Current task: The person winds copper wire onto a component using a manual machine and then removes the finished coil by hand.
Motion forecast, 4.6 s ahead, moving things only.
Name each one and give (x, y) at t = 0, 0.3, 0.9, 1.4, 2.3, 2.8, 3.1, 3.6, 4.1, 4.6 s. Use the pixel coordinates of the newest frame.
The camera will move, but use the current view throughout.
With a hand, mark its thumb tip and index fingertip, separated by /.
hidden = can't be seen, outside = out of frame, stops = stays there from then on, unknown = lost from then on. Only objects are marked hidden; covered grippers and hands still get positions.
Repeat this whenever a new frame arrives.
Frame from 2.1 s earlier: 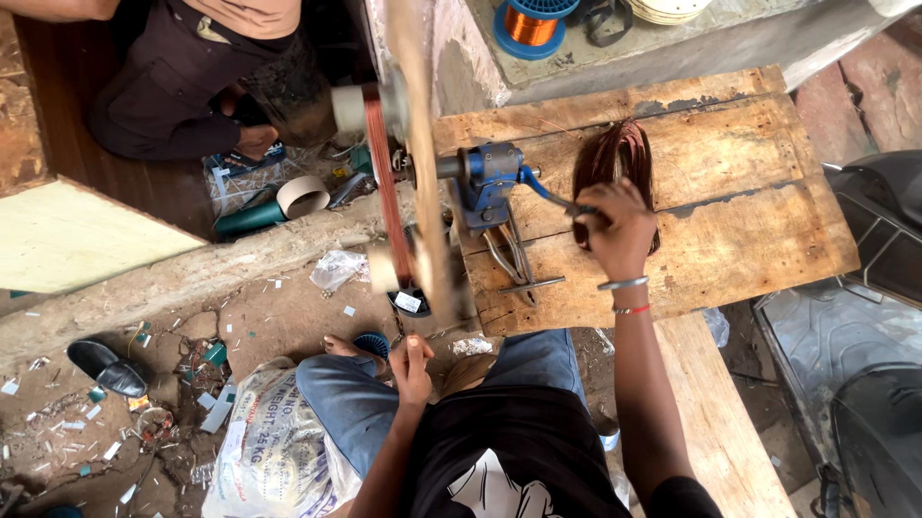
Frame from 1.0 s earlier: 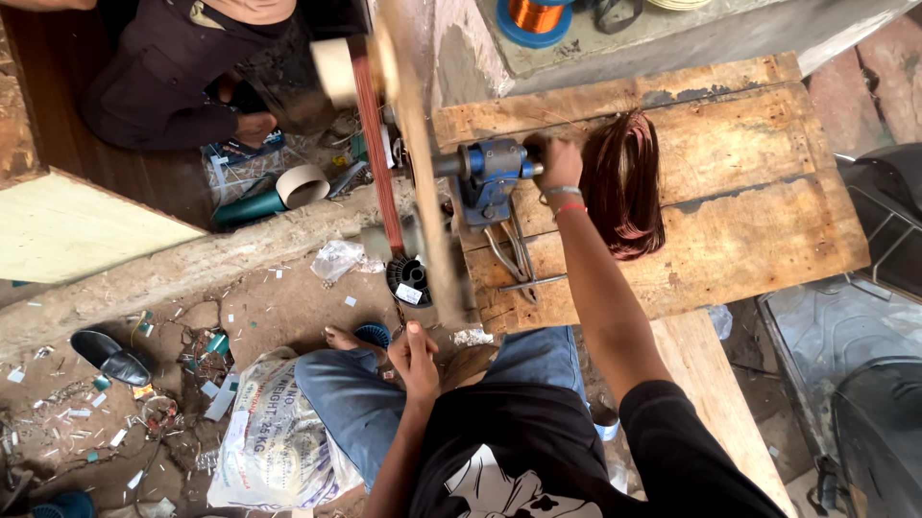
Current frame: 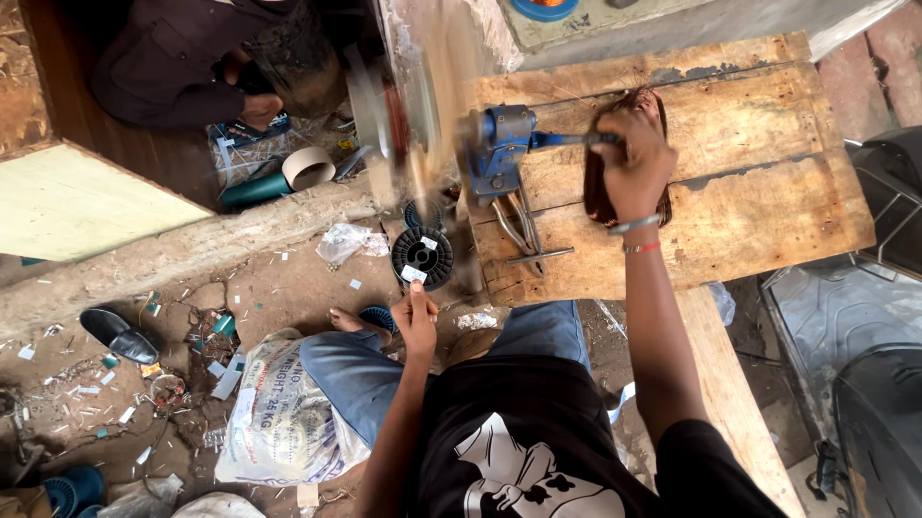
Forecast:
blue crank handle with black grip: (594, 140) (587, 81) (545, 128) (559, 199) (570, 59) (548, 127) (550, 189) (591, 165) (574, 64) (545, 122)
copper wire coil: (399, 137) (396, 147) (384, 125) (396, 156) (391, 142) (388, 128) (387, 124) (404, 156) (405, 143) (392, 130)
right hand: (600, 128)/(599, 121) (593, 82)/(589, 67) (545, 148)/(551, 119) (563, 203)/(559, 192) (580, 65)/(569, 45) (546, 136)/(535, 119) (549, 189)/(544, 181) (599, 167)/(598, 151) (581, 73)/(575, 56) (541, 129)/(533, 115)

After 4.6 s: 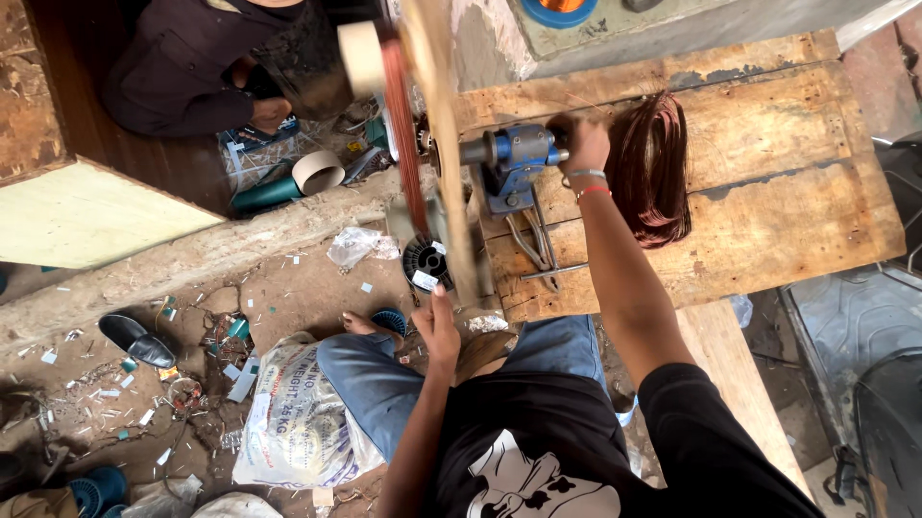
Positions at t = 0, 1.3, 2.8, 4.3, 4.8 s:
blue crank handle with black grip: (562, 132) (583, 191) stops
wooden winding frame with pegs: (445, 152) (448, 174) hidden (438, 185) (438, 185)
copper wire coil: (405, 141) (420, 194) (378, 183) (407, 229) (407, 229)
left hand: (439, 291)/(442, 323) (441, 212)/(432, 180) (371, 184)/(385, 169) (395, 258)/(390, 312) (448, 305)/(447, 291)
right hand: (557, 140)/(549, 126) (496, 199)/(487, 181) (405, 174)/(422, 175) (502, 496)/outside (518, 343)/(535, 334)

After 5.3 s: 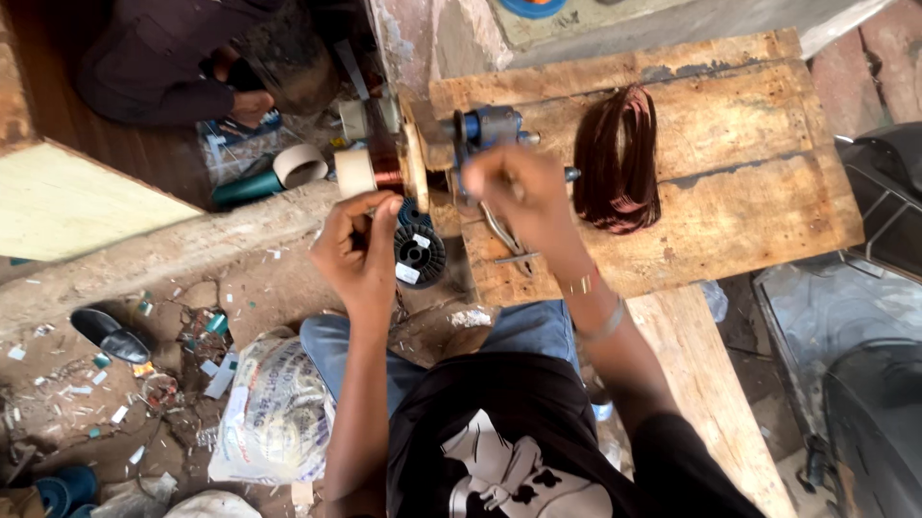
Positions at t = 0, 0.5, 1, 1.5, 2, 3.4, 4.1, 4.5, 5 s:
copper wire coil: (386, 170) (395, 157) (395, 119) (364, 126) (426, 270) (455, 278) (457, 294) (427, 294) (444, 279)
left hand: (390, 204)/(385, 198) (419, 118)/(408, 120) (420, 32)/(389, 53) (338, 3)/(337, 32) (385, 238)/(392, 271) (437, 283)/(444, 265) (438, 286)/(452, 278) (434, 303)/(452, 290) (396, 276)/(381, 273)
right hand: (473, 185)/(476, 184) (431, 225)/(427, 235) (413, 184)/(390, 191) (377, 188)/(369, 187) (438, 276)/(432, 273) (471, 249)/(469, 253) (467, 259)/(466, 265) (467, 284)/(457, 296) (476, 310)/(473, 308)

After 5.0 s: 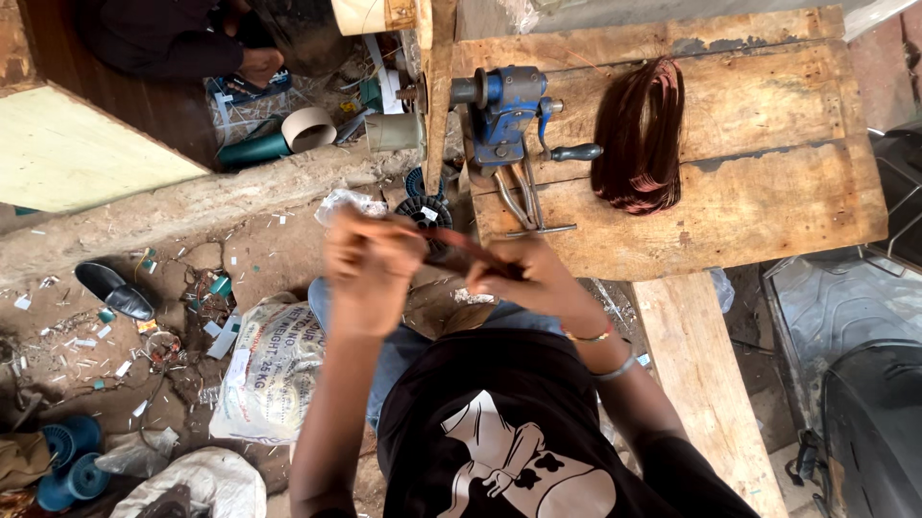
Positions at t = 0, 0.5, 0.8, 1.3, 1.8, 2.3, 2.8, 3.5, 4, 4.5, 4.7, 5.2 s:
blue crank handle with black grip: (575, 152) (575, 152) (575, 152) (575, 153) (575, 162) (599, 165) (607, 104) (569, 22) (546, 87) (551, 171) (566, 175) (607, 109)
wooden winding frame with pegs: (438, 89) (438, 89) (438, 89) (435, 83) (434, 108) (432, 113) (454, 109) (439, 104) (435, 118) (430, 102) (427, 99) (448, 96)
copper wire coil: (449, 248) (694, 233) (654, 121) (661, 118) stops
copper wire coil: hidden hidden hidden hidden hidden hidden hidden (410, 161) (401, 152) (390, 100) (388, 93) (404, 103)
left hand: (399, 243)/(385, 238) (422, 226)/(407, 179) (445, 244)/(436, 210) (405, 124)/(379, 87) (422, 257)/(436, 278) stops
right hand: (480, 284)/(477, 283) (710, 224)/(694, 219) (658, 140)/(655, 133) (538, 137)/(541, 141) (533, 131)/(538, 144) (542, 134)/(555, 156) (580, 45)/(588, 65) (552, 23)/outside (546, 103)/(541, 77) (544, 180)/(548, 163) (564, 186)/(560, 173) (605, 108)/(603, 93)

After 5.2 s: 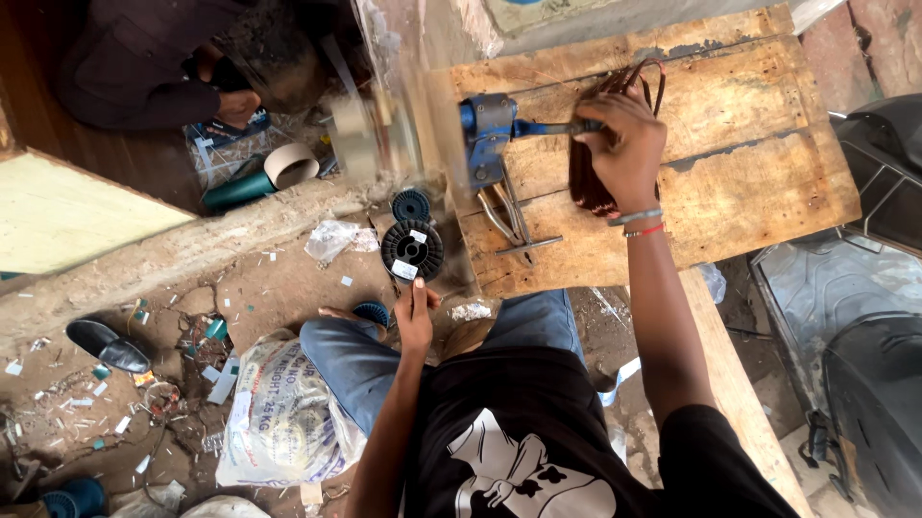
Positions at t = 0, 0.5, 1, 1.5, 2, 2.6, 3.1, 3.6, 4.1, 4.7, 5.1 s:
blue crank handle with black grip: (583, 127) (551, 50) (531, 115) (551, 188) (584, 120) (534, 64) (533, 165) (577, 179) (566, 58) (534, 125) (551, 188)
wooden winding frame with pegs: (429, 132) (412, 132) (413, 136) (414, 147) (414, 121) (418, 133) (432, 138) (426, 145) (420, 123) (428, 140) (420, 145)
copper wire coil: (386, 137) (379, 150) (375, 129) (385, 155) (377, 117) (384, 152) (393, 144) (380, 133) (380, 114) (380, 142) (386, 157)
right hand: (581, 124)/(578, 110) (556, 55)/(546, 39) (531, 124)/(520, 107) (554, 191)/(546, 180) (586, 121)/(584, 102) (537, 72)/(533, 55) (534, 164)/(527, 153) (588, 178)/(576, 165) (574, 59)/(564, 41) (533, 135)/(527, 118) (562, 193)/(549, 182)

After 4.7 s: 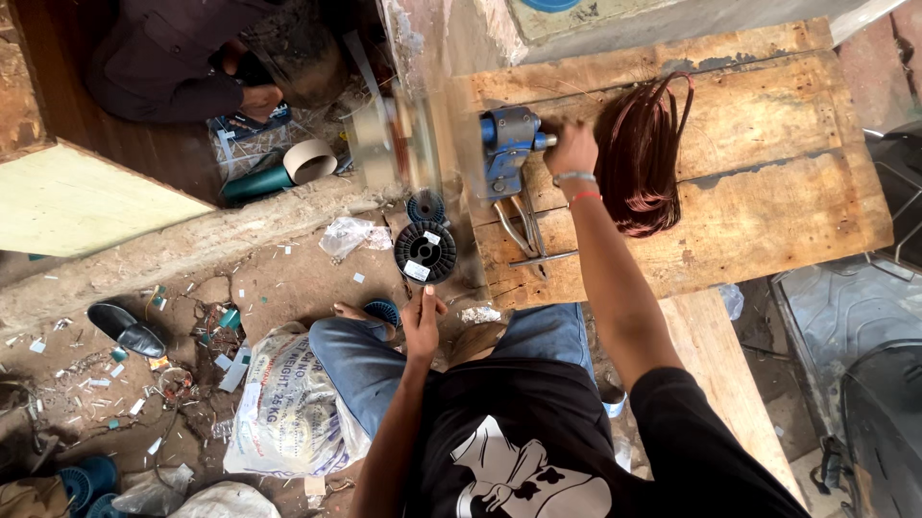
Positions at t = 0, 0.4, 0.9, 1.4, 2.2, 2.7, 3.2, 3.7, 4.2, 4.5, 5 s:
blue crank handle with black grip: (555, 132) (569, 200) (605, 130) (558, 68) (574, 206) (605, 115) (557, 80) (553, 189) (598, 180) (601, 94) (547, 98)
wooden winding frame with pegs: (447, 144) (438, 151) (433, 136) (450, 139) (430, 139) (429, 134) (436, 149) (429, 149) (432, 146) (437, 125) (428, 149)
copper wire coil: (399, 144) (404, 162) (398, 154) (401, 150) (390, 124) (386, 111) (400, 163) (394, 162) (395, 158) (392, 139) (392, 177)
right hand: (553, 142)/(548, 125) (580, 205)/(567, 194) (613, 128)/(605, 111) (565, 74)/(559, 54) (588, 207)/(572, 197) (609, 121)/(603, 99) (559, 89)/(557, 71) (557, 189)/(550, 180) (616, 175)/(597, 161) (610, 102)/(602, 79) (553, 108)/(554, 89)

